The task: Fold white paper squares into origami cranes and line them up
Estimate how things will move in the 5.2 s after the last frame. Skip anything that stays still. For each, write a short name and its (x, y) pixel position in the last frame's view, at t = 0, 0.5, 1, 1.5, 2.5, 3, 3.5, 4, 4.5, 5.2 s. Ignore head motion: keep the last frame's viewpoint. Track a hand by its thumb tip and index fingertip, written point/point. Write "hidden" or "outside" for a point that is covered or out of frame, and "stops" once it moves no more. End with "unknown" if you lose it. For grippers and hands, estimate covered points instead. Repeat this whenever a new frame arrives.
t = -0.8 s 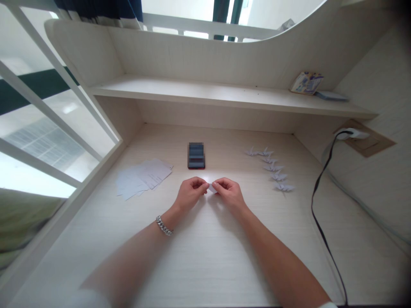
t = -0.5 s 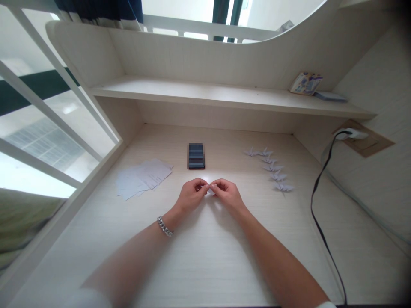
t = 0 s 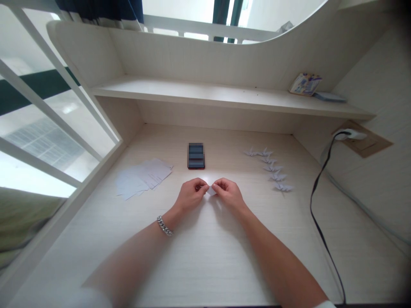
left hand: (208, 186)/(208, 189) (209, 184)/(208, 181) (210, 186)/(207, 179) (207, 184)/(202, 177) (207, 182)/(203, 177) (210, 184)/(208, 183) stops

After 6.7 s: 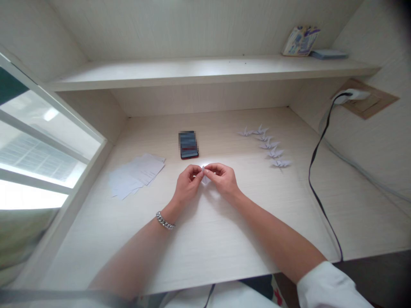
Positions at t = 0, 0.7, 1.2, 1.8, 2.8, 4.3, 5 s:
left hand: (205, 173)/(204, 172) (204, 174)/(205, 173) (204, 175)/(205, 174) (204, 174)/(204, 172) (204, 173)/(203, 170) (200, 171)/(195, 165) (201, 172)/(192, 165)
right hand: (205, 171)/(205, 169) (206, 171)/(205, 169) (206, 170)/(206, 170) (206, 170)/(205, 170) (206, 170)/(207, 168) (202, 176)/(203, 174) (200, 178)/(204, 172)

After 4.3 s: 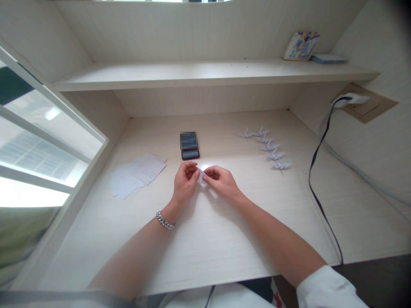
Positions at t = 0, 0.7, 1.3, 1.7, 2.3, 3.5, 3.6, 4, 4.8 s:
partly folded white origami paper: (201, 175) (200, 175) (201, 175) (202, 176) (201, 179) (206, 179) (207, 180) (208, 180) (208, 176)
left hand: (200, 172)/(196, 165) (202, 173)/(193, 166) (201, 172)/(193, 166) (203, 174)/(196, 168) (201, 172)/(197, 168) (206, 175)/(205, 176) (207, 176)/(207, 177) (209, 176)/(208, 179) (211, 181)/(209, 180)
right hand: (202, 177)/(204, 174) (201, 179)/(205, 172) (201, 176)/(204, 180) (203, 177)/(204, 181) (204, 176)/(205, 180) (207, 173)/(207, 174) (208, 172)/(209, 174) (210, 170)/(210, 173) (210, 170)/(209, 171)

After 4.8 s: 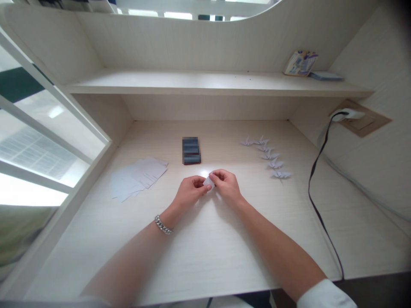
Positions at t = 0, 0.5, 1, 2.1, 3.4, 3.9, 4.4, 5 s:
partly folded white origami paper: (209, 182) (209, 179) (205, 175) (207, 180) (203, 177) (198, 176) (201, 176) (206, 178)
left hand: (212, 187)/(210, 185) (209, 182)/(209, 185) (205, 179)/(204, 174) (207, 181)/(206, 177) (206, 181)/(201, 174) (199, 175)/(191, 170) (201, 176)/(194, 170) (206, 179)/(203, 176)
right hand: (211, 175)/(210, 177) (210, 176)/(208, 181) (210, 178)/(209, 169) (209, 181)/(211, 179) (204, 184)/(206, 175) (202, 187)/(202, 179) (203, 184)/(203, 187) (211, 177)/(210, 176)

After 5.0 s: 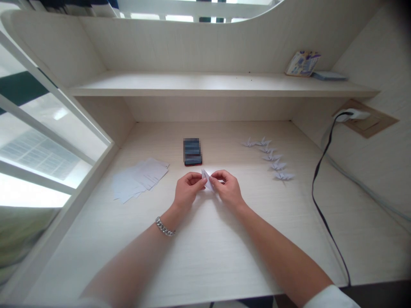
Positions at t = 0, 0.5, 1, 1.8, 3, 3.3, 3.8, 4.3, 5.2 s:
right hand: (212, 178)/(212, 178) (208, 181)/(203, 178) (209, 181)/(204, 177) (209, 179)/(205, 177) (213, 176)/(212, 173) (211, 178)/(210, 174) (209, 179)/(208, 184) (210, 178)/(210, 183) (205, 186)/(209, 189)

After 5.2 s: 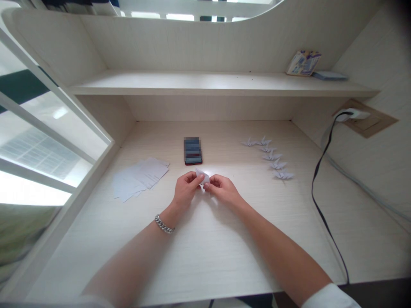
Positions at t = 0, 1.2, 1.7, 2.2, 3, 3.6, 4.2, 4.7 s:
partly folded white origami paper: (203, 177) (205, 181) (206, 182) (206, 184) (206, 182) (205, 181) (207, 185) (206, 184)
right hand: (206, 185)/(209, 188) (212, 177)/(210, 183) (210, 179)/(210, 181) (208, 182)/(210, 183) (211, 180)/(207, 175) (210, 181)/(209, 178) stops

